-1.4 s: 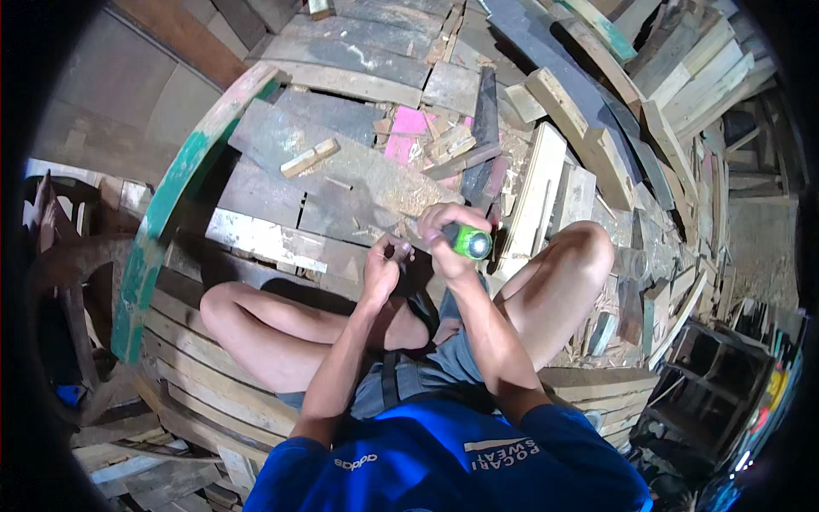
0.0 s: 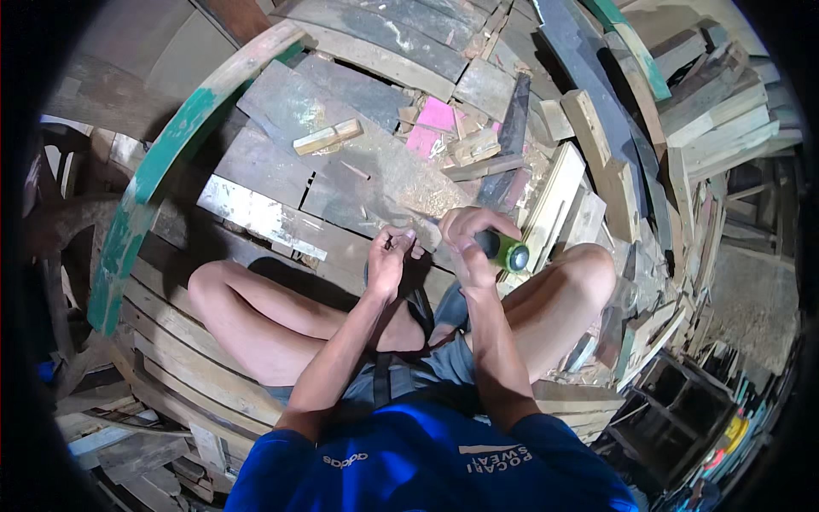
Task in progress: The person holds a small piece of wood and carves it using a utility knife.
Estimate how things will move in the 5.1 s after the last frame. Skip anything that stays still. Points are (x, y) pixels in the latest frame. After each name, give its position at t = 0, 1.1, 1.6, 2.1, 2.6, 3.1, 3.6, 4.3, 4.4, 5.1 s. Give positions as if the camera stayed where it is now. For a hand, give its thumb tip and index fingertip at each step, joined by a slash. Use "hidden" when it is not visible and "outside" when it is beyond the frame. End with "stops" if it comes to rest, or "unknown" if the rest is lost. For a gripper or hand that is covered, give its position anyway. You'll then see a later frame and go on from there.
green and black handled carving tool: (489, 243) (469, 234) (464, 244) (494, 244) (484, 257) (452, 239) (465, 247) (441, 238) (473, 244) (438, 229)
right hand: (450, 237)/(458, 239) (438, 233)/(452, 238) (437, 243)/(447, 239) (446, 234)/(461, 236) (441, 251)/(455, 246) (429, 247)/(437, 242) (423, 251)/(436, 245) (420, 238)/(427, 234) (433, 238)/(439, 236) (410, 233)/(414, 226)

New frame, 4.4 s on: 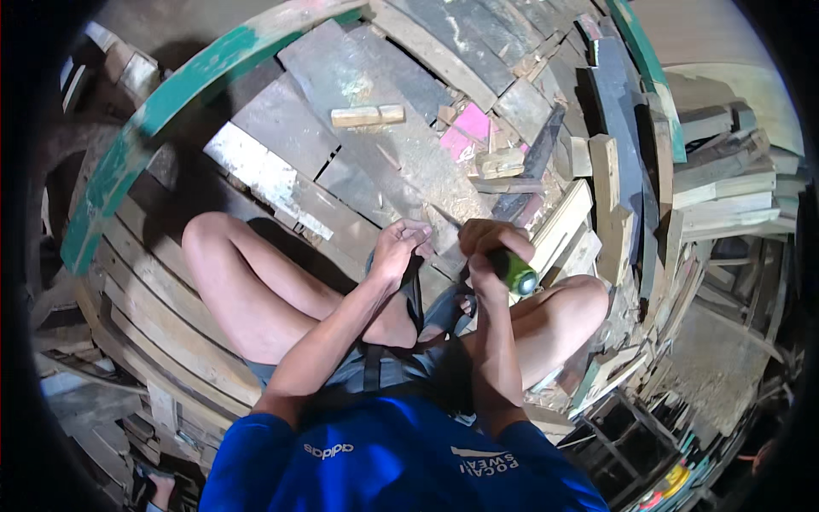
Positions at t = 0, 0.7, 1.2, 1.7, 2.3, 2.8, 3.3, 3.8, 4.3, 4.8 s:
green and black handled carving tool: (502, 262) (471, 240) (499, 251) (497, 241) (517, 273) (512, 301) (518, 298) (506, 290) stops
small wooden peg: (417, 234) (418, 236) (419, 239) (424, 247) (420, 248) (414, 249) (422, 255) (421, 250) (419, 250) (425, 254)
left hand: (426, 229)/(428, 229) (424, 226)/(426, 224) (432, 237)/(434, 234) (430, 256)/(428, 246) (425, 251)/(420, 251) (423, 250)/(415, 254) (431, 260)/(430, 253) (429, 253)/(429, 247) (428, 251)/(428, 247) (428, 257)/(431, 253)
right hand: (464, 247)/(471, 247) (441, 237)/(447, 232) (457, 243)/(463, 236) (470, 234)/(478, 233) (542, 275)/(500, 261) (535, 319)/(488, 289) (550, 325)/(493, 286) (529, 308)/(480, 278) (541, 312)/(484, 282) (542, 314)/(486, 281)

